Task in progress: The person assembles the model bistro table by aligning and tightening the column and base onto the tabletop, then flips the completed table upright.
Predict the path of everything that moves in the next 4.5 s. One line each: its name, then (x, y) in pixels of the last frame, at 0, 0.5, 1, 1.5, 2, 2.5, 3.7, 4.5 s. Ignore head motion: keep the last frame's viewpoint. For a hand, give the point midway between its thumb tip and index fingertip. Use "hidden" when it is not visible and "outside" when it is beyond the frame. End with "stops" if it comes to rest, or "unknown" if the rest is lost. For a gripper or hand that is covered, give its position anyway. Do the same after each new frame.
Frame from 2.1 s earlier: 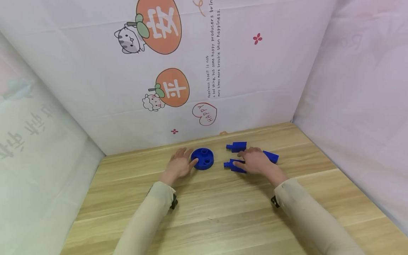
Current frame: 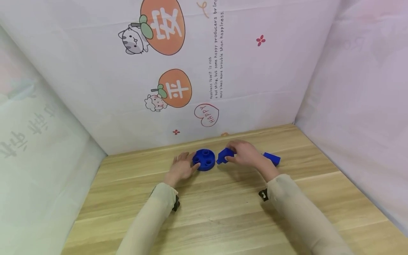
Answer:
blue table leg: (225, 155) (215, 152) (210, 155) stops
right hand: (230, 155) (219, 151) (212, 154) (208, 154) (209, 155) (208, 153) (212, 154) (211, 156)

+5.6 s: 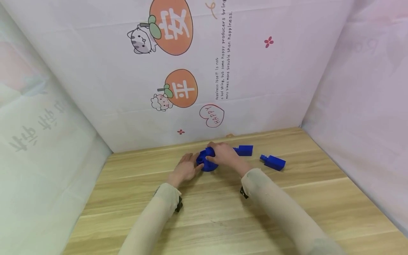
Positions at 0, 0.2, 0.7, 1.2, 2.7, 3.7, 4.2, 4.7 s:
blue table leg: (210, 154) (211, 154) (214, 155) (213, 157) (212, 160) (203, 162) (202, 161) (200, 160)
right hand: (211, 152) (214, 152) (218, 154) (217, 157) (233, 152) (240, 149) (245, 149) (248, 148)

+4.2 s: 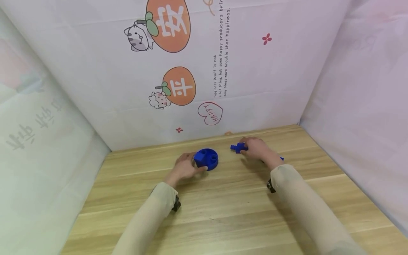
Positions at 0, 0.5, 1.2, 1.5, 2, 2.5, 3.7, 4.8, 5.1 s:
blue table leg: (241, 147) (241, 148) (241, 148) (242, 150) (240, 146) (238, 145) (225, 149) (213, 154) (213, 154)
right hand: (244, 147) (247, 146) (250, 148) (253, 150) (246, 146) (242, 143) (228, 149) (217, 155) (215, 152)

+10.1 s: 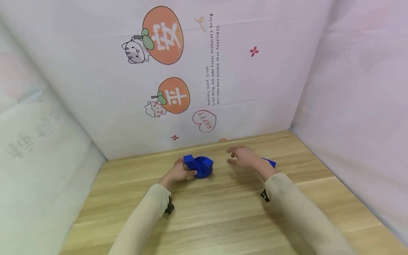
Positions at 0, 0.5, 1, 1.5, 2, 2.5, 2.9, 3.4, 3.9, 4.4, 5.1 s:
blue table leg: (191, 162) (190, 161) (190, 160) (191, 159) (191, 156) (193, 153) (193, 153) (194, 152) (198, 153) stops
blue table leg: (207, 164) (205, 165) (204, 165) (201, 166) (198, 167) (196, 166) (195, 166) (194, 165) stops
blue table leg: (270, 163) (270, 163) (270, 163) (270, 163) (270, 163) (270, 163) (270, 163) (258, 162) (261, 162) (260, 161) (256, 158)
right hand: (231, 156) (238, 156) (238, 156) (240, 156) (244, 156) (251, 156) (254, 157) (258, 156) (264, 158) (270, 163) (268, 160)

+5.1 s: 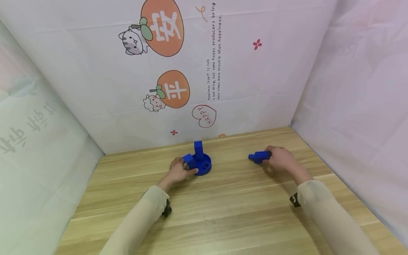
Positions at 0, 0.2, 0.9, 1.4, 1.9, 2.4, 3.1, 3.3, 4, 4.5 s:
blue table leg: (260, 157) (259, 155) (250, 153) (241, 154) (232, 154) (224, 156) (210, 155) (209, 155) stops
right hand: (269, 157) (266, 155) (255, 151) (246, 151) (237, 151) (228, 153) (214, 153) (212, 154) stops

